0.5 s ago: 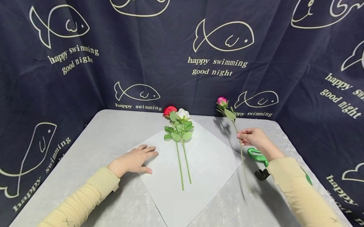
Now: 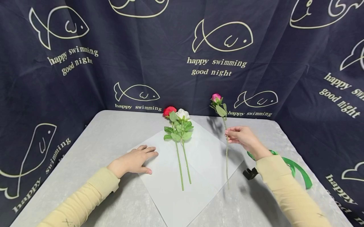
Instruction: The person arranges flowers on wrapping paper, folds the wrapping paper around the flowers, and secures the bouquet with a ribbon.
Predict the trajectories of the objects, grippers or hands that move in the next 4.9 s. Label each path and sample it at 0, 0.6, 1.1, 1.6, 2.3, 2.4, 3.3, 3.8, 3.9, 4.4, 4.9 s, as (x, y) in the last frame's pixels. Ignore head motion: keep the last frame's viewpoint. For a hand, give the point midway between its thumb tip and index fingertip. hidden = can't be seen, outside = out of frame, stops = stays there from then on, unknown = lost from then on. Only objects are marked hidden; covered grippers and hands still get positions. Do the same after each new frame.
pink rose: (224, 117) (205, 121) (196, 126) (193, 130) (194, 130) stops
right hand: (229, 133) (208, 138) (196, 143) (192, 147) (193, 147) (195, 148) (202, 199) (207, 188) (208, 184) (205, 174) (204, 174)

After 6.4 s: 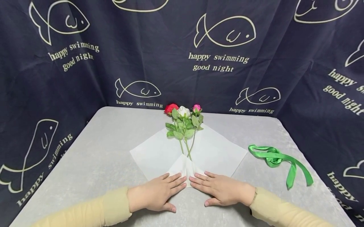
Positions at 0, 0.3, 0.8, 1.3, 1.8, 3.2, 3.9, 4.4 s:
left hand: (185, 198) (178, 202) (165, 200) (157, 194) (154, 189) (145, 158) (135, 153) (144, 141)
right hand: (201, 194) (210, 196) (221, 196) (227, 194) (226, 189) (195, 189) (195, 189) unknown

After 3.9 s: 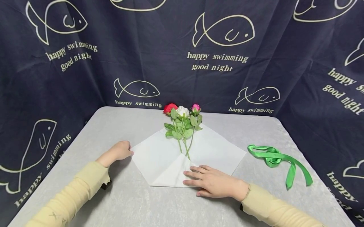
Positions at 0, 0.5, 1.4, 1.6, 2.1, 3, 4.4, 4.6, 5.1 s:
white wrapping paper: (188, 156) (189, 155) (199, 156) (200, 156) (201, 155) stops
left hand: (134, 153) (143, 141) (177, 131) (181, 133) (190, 136) (203, 147) (194, 160) (194, 159) (189, 152)

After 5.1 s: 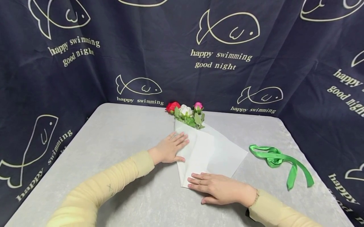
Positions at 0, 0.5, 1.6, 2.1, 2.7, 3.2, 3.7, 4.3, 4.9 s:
left hand: (190, 151) (185, 143) (178, 138) (178, 138) (187, 161) (184, 151) (180, 139) (177, 136) (184, 148)

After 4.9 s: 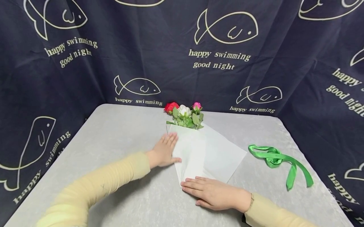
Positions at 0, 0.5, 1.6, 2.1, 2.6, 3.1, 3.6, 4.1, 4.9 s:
left hand: (183, 149) (185, 159) unknown
right hand: (192, 197) (191, 196) (205, 197) (206, 197) (208, 195) (221, 176) (244, 152) (247, 148) (249, 151)

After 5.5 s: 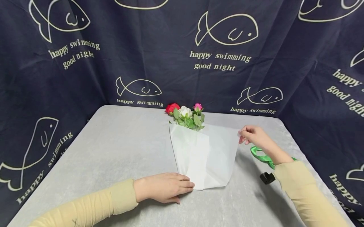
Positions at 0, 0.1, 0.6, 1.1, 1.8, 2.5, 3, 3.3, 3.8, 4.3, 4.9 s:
white wrapping paper: (202, 154) (201, 155) (195, 153) (190, 153) (186, 151) (185, 151) (183, 151) (182, 151) (179, 150) (182, 148) (183, 148)
left hand: (190, 197) (190, 197) (191, 197) (191, 196) (190, 196) (191, 195) (201, 194) (195, 189) stops
right hand: (243, 135) (241, 131) (224, 121) (211, 117) (184, 119) (179, 123) (176, 126) (175, 127) (179, 123) (204, 115) (202, 118)

